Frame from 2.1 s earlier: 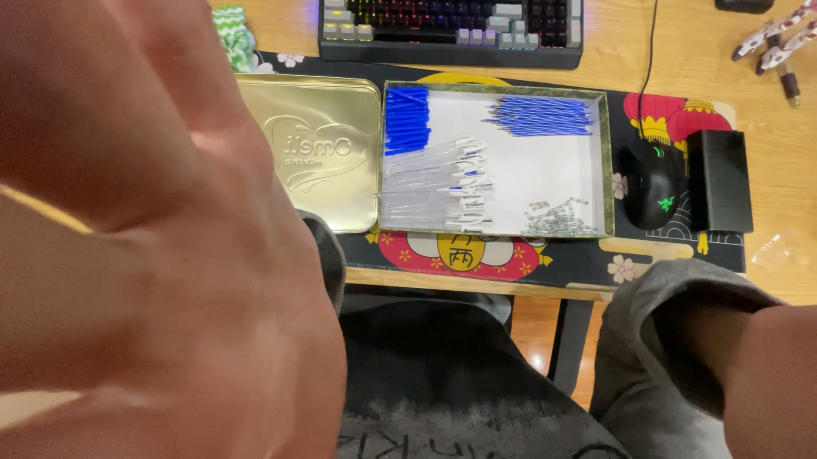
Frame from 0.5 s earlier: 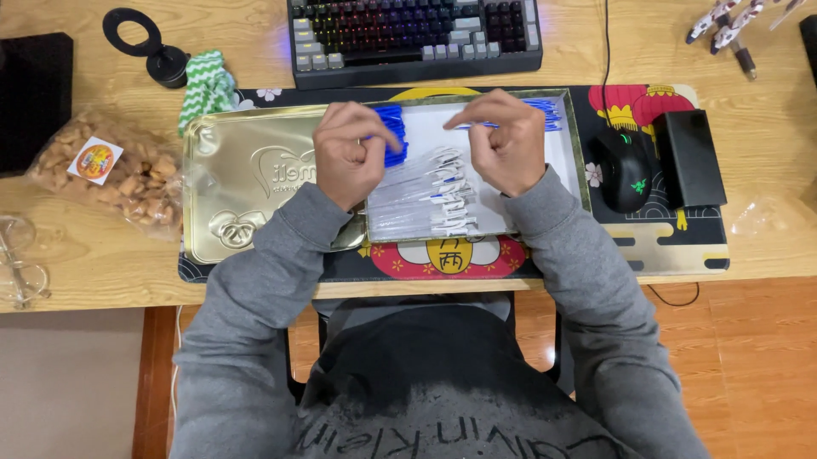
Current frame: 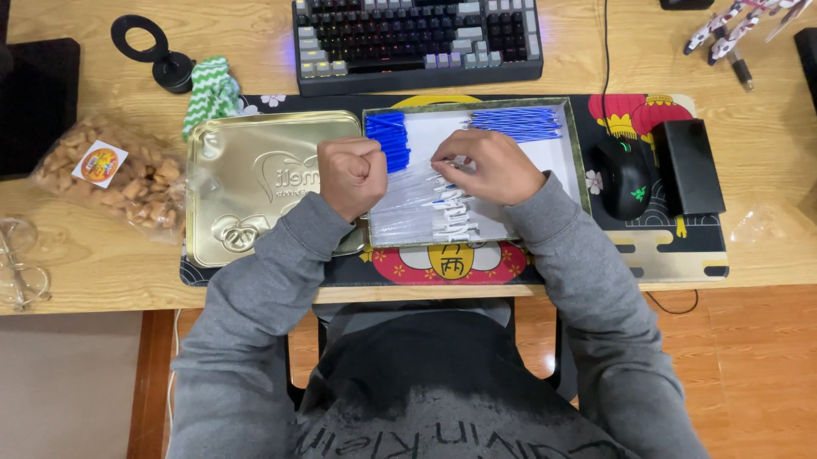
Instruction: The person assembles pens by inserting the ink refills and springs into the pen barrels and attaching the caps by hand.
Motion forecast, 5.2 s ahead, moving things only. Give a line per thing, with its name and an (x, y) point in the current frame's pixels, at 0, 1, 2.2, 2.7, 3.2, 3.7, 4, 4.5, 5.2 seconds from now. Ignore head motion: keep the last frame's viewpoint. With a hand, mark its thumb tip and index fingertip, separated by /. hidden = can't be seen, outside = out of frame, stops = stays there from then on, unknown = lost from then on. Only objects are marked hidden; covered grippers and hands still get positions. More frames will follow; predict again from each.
clear pen barrel with white clip: hidden (409, 169) (419, 160) (417, 161) (415, 157) (414, 154) (416, 158) (413, 150) (414, 151)
small metal spring: hidden hidden (536, 217) (517, 182) (456, 137) (459, 141) (457, 143) hidden hidden
left hand: (369, 149)/(353, 185) (382, 136)/(381, 176) (427, 160)/(429, 154) (426, 163)/(429, 154) (417, 157)/(427, 149) (416, 155)/(424, 148) (420, 157)/(427, 149) (411, 152)/(419, 146) (413, 151)/(422, 145)
right hand: (439, 166)/(436, 164) (441, 160)/(430, 159) (543, 225)/(537, 216) (526, 191)/(520, 178) (467, 137)/(457, 133) (472, 139)/(461, 134) (468, 143)/(457, 133) (479, 162)/(471, 148) (517, 207)/(518, 205)

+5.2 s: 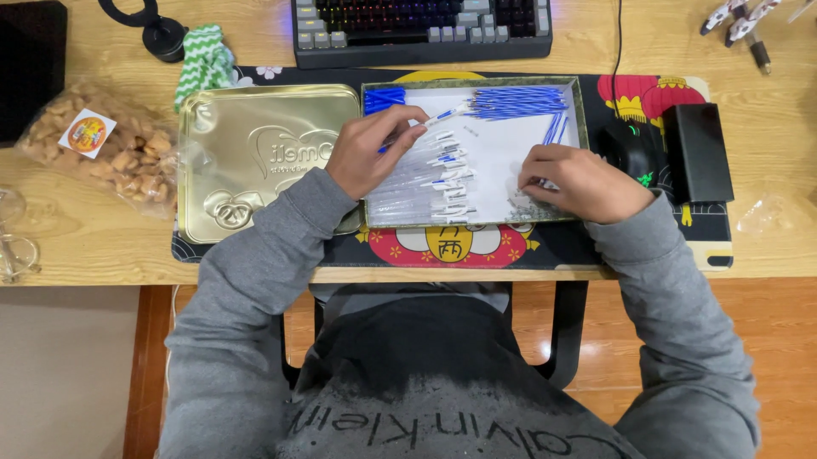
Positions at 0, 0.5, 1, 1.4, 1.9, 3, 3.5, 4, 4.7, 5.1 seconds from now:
blue ink refill: hidden hidden hidden hidden hidden (527, 132) (528, 126) (522, 114) (527, 106) (525, 106)
right hand: (525, 189)/(526, 187) (516, 165)/(509, 161) (502, 145)/(492, 134) (470, 135)/(472, 134) (489, 169)/(494, 173) (523, 132)/(526, 131) (523, 132)/(531, 127) (499, 121)/(498, 113) (505, 111)/(507, 105) (506, 109)/(507, 105)

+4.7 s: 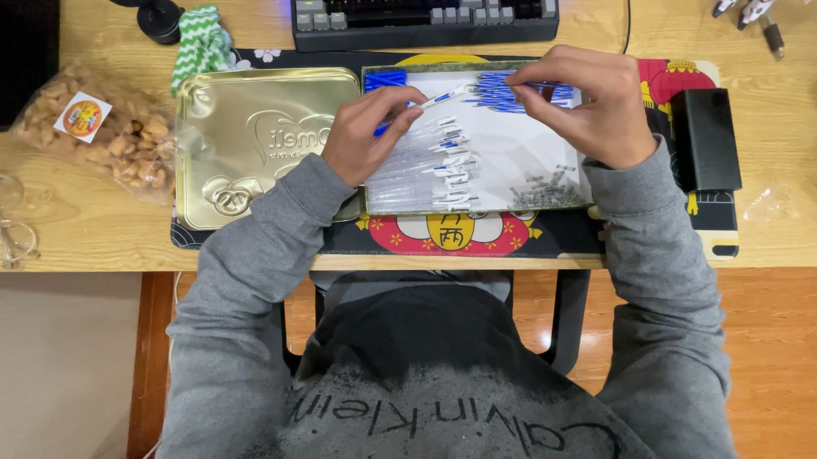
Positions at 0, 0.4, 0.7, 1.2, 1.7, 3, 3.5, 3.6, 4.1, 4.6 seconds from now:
clear pen barrel with white clip: (420, 106) (421, 107) (422, 108) (425, 107) (396, 99) (346, 50) (362, 53) (377, 52) (422, 73) (428, 89)
blue ink refill: (532, 84) (531, 84) (525, 88) (505, 94) (413, 96) (346, 53) (362, 55) (377, 54) (417, 74) (423, 90)
blue pen cap: hidden hidden hidden hidden hidden hidden (394, 91) (398, 77) (498, 62) (506, 77)
left hand: (419, 112)/(422, 102) (419, 113)/(423, 104) (421, 114)/(424, 103) (424, 115)/(423, 102) (420, 100)/(411, 72) (348, 71)/(366, 65) (362, 77)/(378, 67) (370, 80)/(385, 66) (396, 96)/(402, 73) (398, 106)/(408, 88)
right hand: (510, 89)/(512, 83) (511, 87)/(512, 83) (508, 91)/(510, 87) (490, 103)/(488, 91) (435, 86)/(437, 81) (401, 101)/(403, 93) (384, 108)/(401, 113) (388, 98)/(393, 107) (484, 66)/(484, 53) (490, 79)/(485, 68)

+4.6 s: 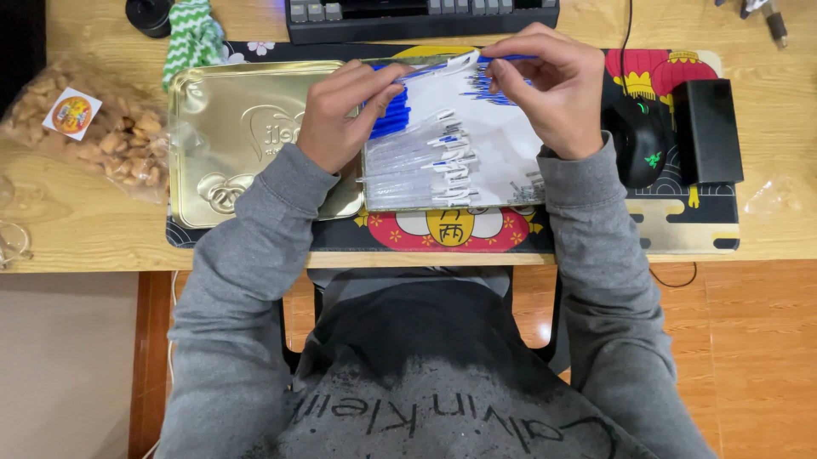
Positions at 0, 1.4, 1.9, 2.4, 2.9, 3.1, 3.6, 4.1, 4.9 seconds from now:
clear pen barrel with white clip: (428, 71) (421, 85) (421, 88) (414, 85) (420, 87) (425, 84) (428, 89) (423, 99) (426, 113)
blue ink refill: (423, 73) (416, 86) (416, 89) (409, 85) (415, 87) (419, 84) (424, 89) (419, 99) hidden
blue pen cap: (508, 57) (499, 63) (494, 75) (488, 86) (490, 83) (496, 71) (489, 69) (462, 92) (467, 110)
left hand: (398, 89)/(408, 70) (393, 97)/(403, 87) (390, 91)/(405, 86) (381, 88)/(398, 84) (389, 90)/(403, 83) (391, 91)/(405, 81) (398, 93)/(413, 83) (407, 100)/(424, 93) (427, 119)/(428, 120)
right hand: (492, 60)/(486, 49) (487, 70)/(482, 62) (479, 80)/(473, 72) (476, 94)/(469, 85) (477, 90)/(471, 84) (482, 78)/(475, 73) (486, 66)/(454, 51) (454, 81)/(430, 27) (457, 112)/(429, 101)

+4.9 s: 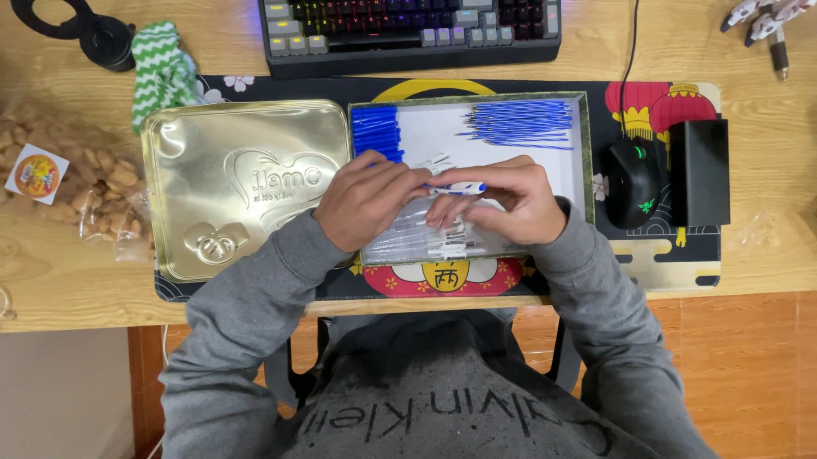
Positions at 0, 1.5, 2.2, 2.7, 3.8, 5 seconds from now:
clear pen barrel with white clip: (428, 190) (368, 127) (349, 142) (346, 144) (345, 146) (352, 137)
blue pen cap: (472, 189) (376, 83) (346, 108) (342, 108) (341, 109) (348, 99)
left hand: (427, 190)/(428, 185) (370, 158)/(358, 175) (345, 150)/(336, 170) (339, 147)/(334, 154) (336, 149)/(333, 155) (420, 223)/(428, 202)
right hand: (464, 204)/(431, 183) (493, 155)/(484, 136) (508, 170)/(500, 164) (486, 208)/(482, 199) (483, 205)/(474, 199) (489, 212)/(480, 207)

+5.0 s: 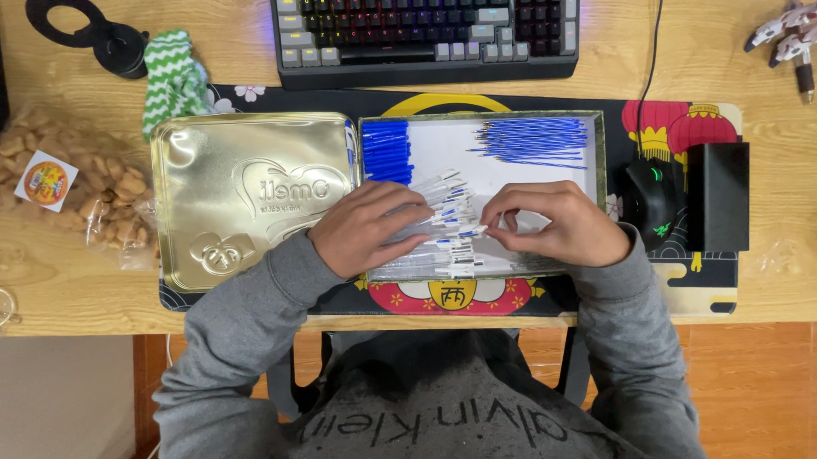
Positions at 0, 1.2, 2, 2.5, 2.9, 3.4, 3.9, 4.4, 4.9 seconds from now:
clear pen barrel with white clip: (437, 236) (418, 245) (405, 250) (401, 237) (389, 237) (391, 232) (402, 230) (408, 244) (408, 241)
small metal spring: hidden hidden hidden hidden hidden (539, 243) (514, 248) (455, 248) (457, 246)
left hand: (421, 240)/(430, 218) (419, 261)/(429, 238) (411, 259)/(410, 247) (408, 250)/(421, 237) (403, 239)/(404, 242) (407, 237)/(424, 230) (414, 237)/(446, 217) (421, 246)/(453, 229) (415, 242)/(449, 229)
right hand: (490, 232)/(481, 228) (477, 242)/(445, 197) (549, 270)/(531, 255) (547, 256)/(537, 243) (544, 251)/(544, 249) (548, 243)/(550, 246) (517, 249)/(506, 248) (449, 243)/(453, 251) (460, 237)/(456, 249)

